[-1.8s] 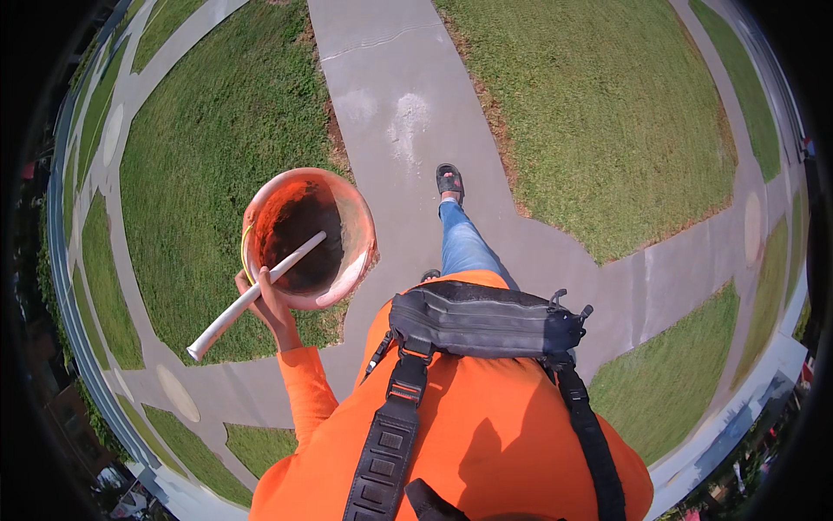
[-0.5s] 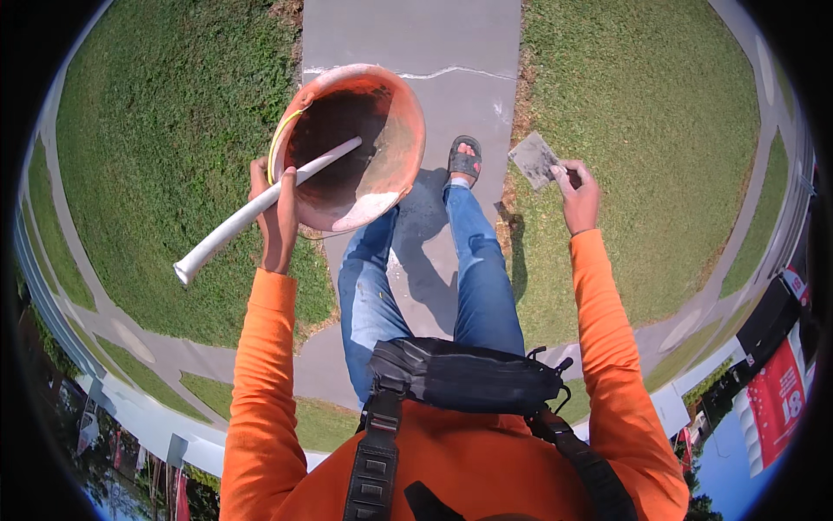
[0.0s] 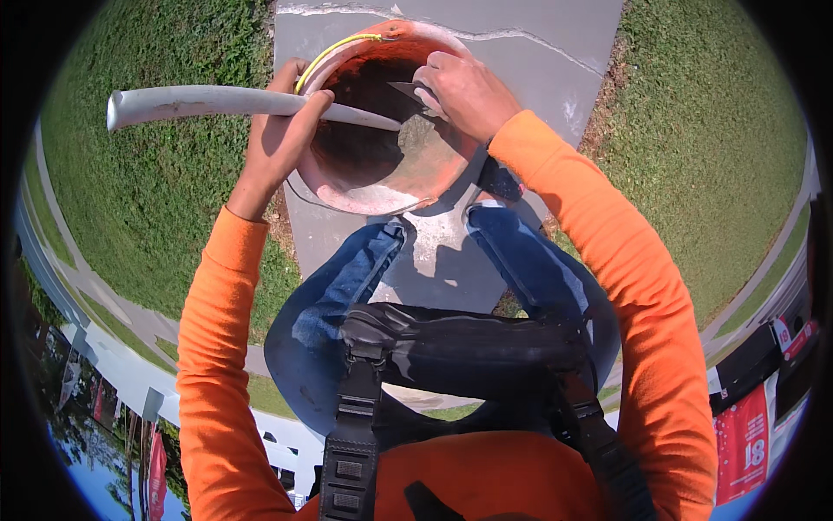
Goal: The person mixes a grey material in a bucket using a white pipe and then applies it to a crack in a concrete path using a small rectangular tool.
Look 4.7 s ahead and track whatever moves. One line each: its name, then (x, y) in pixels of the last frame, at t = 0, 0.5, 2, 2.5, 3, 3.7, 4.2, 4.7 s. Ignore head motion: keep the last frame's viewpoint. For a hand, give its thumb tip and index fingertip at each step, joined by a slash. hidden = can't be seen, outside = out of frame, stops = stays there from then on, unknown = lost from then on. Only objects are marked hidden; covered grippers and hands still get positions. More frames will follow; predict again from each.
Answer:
orange plastic bucket: (388, 120) (383, 103) (396, 95) stops
white pipe: (258, 103) (325, 51) (379, 57) (383, 56) stops
small rectangular scraper: (409, 91) (409, 89) (418, 76) (416, 67) (417, 71) (428, 80) (419, 68) (413, 80)
left hand: (326, 91)/(318, 82) (353, 48)/(344, 36) (388, 16)/(392, 5) (387, 16)/(393, 5) (392, 4)/outside stops
right hand: (429, 89)/(430, 82) (425, 80)/(408, 66) (412, 59)/(421, 58) (422, 65)/(428, 68) (421, 65)/(428, 66) (420, 59)/(424, 56) (416, 59)/(419, 59) (420, 75)/(410, 71)

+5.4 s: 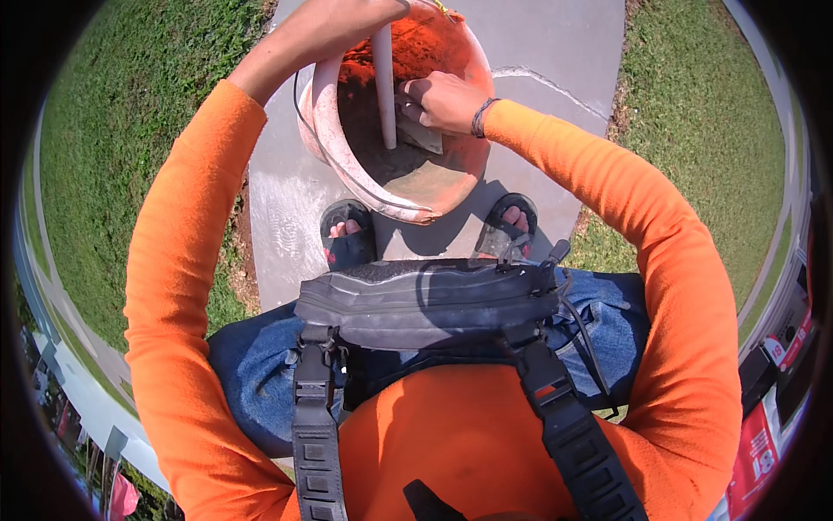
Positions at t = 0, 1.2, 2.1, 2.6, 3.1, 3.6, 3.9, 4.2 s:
white pipe: (383, 65) (384, 65) (382, 66) (370, 51) (363, 28) (355, 20) (354, 16) (352, 10)
small rectangular scraper: (419, 130) (410, 100) (443, 125) (507, 98) (590, 91) (578, 98) (575, 105) (581, 106)
left hand: (387, 4)/(384, 5) (393, 2)/(387, 1) outside (381, 7)/(364, 5) stops
right hand: (421, 108)/(419, 104) (425, 95)/(408, 89) (446, 113)/(443, 114) (519, 88)/(510, 88) (598, 96)/(601, 92) (587, 116)/(590, 101) (585, 104)/(590, 99) (589, 109)/(596, 106)

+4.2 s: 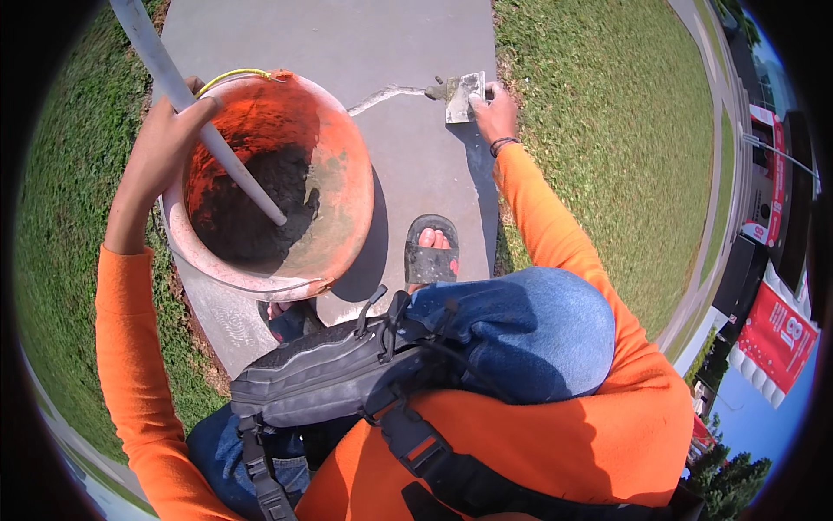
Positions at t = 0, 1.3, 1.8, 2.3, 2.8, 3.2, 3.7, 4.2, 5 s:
small rectangular scraper: (465, 98) (485, 97) (497, 112) (491, 109) (499, 113) (484, 110) (494, 106) (487, 107) (495, 101)
right hand: (474, 98)/(481, 92) (491, 106)/(494, 92) (507, 112)/(512, 103) (501, 119)/(500, 104) (505, 112)/(511, 104) (491, 110)/(497, 101) (505, 113)/(507, 100) (499, 117)/(499, 103) (500, 110)/(501, 98)

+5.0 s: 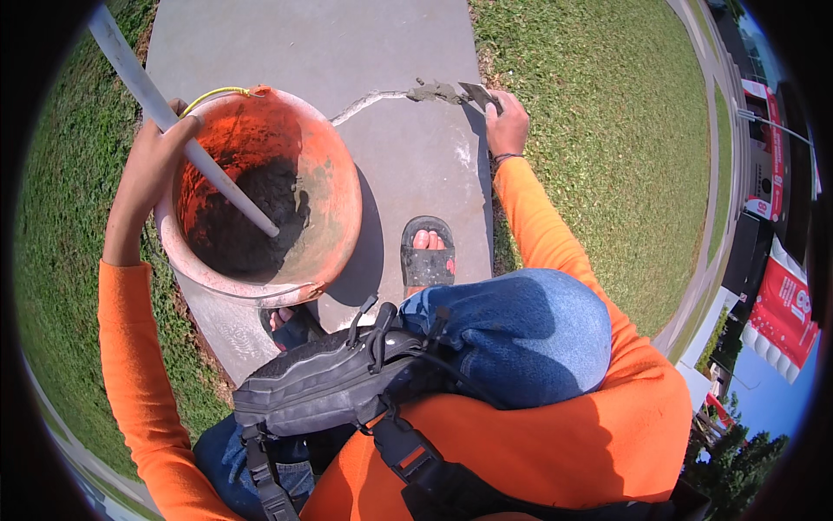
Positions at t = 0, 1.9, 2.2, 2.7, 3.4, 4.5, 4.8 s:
small rectangular scraper: (480, 96) (500, 106) (487, 103) (482, 103) (407, 91) (435, 89) (401, 107)
right hand: (486, 105)/(486, 93) (506, 112)/(509, 104) (494, 113)/(496, 100) (481, 114)/(483, 99) (407, 101)/(409, 86) (437, 100)/(434, 83) (410, 126)/(393, 108)

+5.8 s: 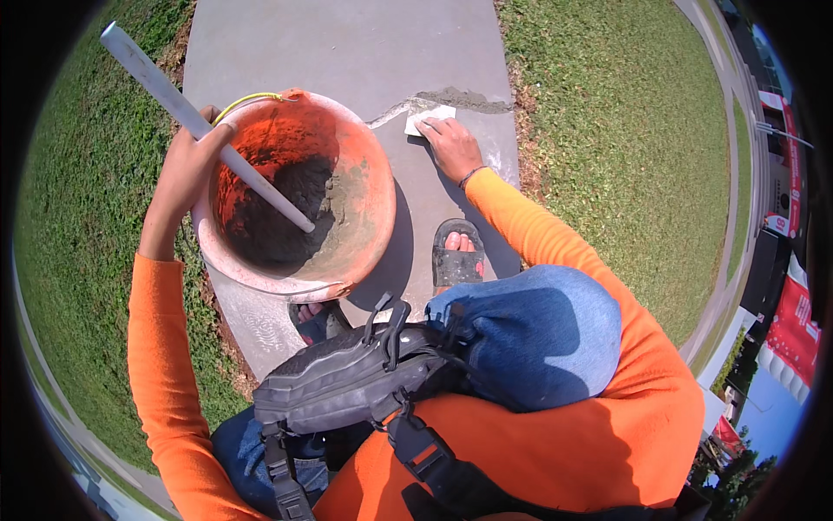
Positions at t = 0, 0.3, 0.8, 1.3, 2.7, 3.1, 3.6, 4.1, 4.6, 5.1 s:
small rectangular scraper: (428, 120) (432, 118) (424, 117) (487, 101) (457, 112) (458, 119) (449, 116) (456, 133) (451, 99) (433, 118)
right hand: (433, 139)/(420, 122) (450, 133)/(437, 113) (431, 138)/(414, 125) (488, 112)/(487, 92) (462, 133)/(452, 116) (466, 141)/(460, 123) (459, 129)/(456, 114) (463, 138)/(464, 135) (453, 111)/(451, 97) (438, 138)/(419, 125)

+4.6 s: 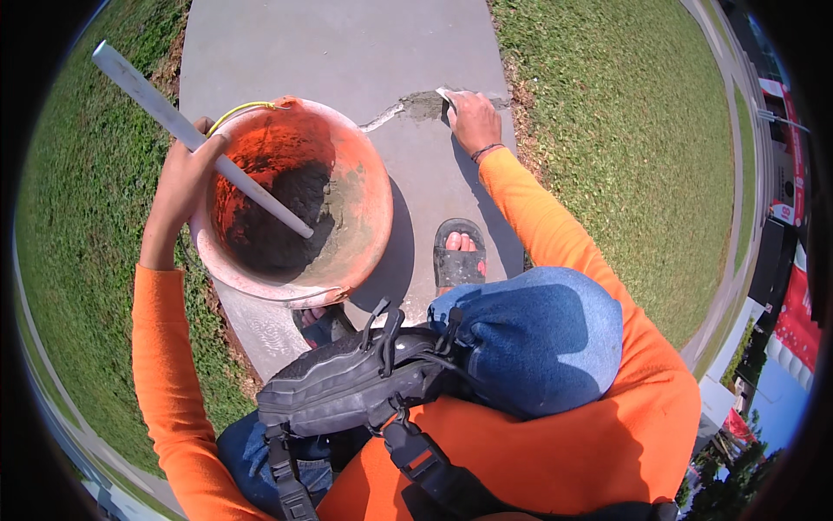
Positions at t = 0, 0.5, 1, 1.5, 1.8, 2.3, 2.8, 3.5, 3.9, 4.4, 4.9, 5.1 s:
white pipe: (202, 146) (201, 147) (204, 145) (214, 144) (250, 139) (275, 145) (262, 146) (198, 160) (199, 155) stops
small rectangular scraper: (448, 98) (430, 118) (423, 124) (350, 139) (336, 208) (333, 247) (355, 236) (405, 112) (407, 109) (408, 110) (437, 103) (422, 103)
left hand: (221, 135)/(216, 147) (219, 136)/(216, 147) (222, 134)/(218, 145) (233, 134)/(225, 140) (263, 129)/(247, 134) (283, 130)/(267, 133) (270, 127)/(254, 134) (224, 146)/(215, 154) (225, 143)/(216, 149) stops
right hand: (450, 110)/(447, 95) (436, 138)/(416, 126) (433, 140)/(416, 127) (382, 149)/(363, 135) (347, 216)/(344, 212) (353, 237)/(348, 238) (349, 224)/(343, 218) (422, 120)/(410, 112) (427, 118)/(413, 107) (425, 118)/(415, 108) (442, 100)/(447, 92) (426, 110)/(424, 97)

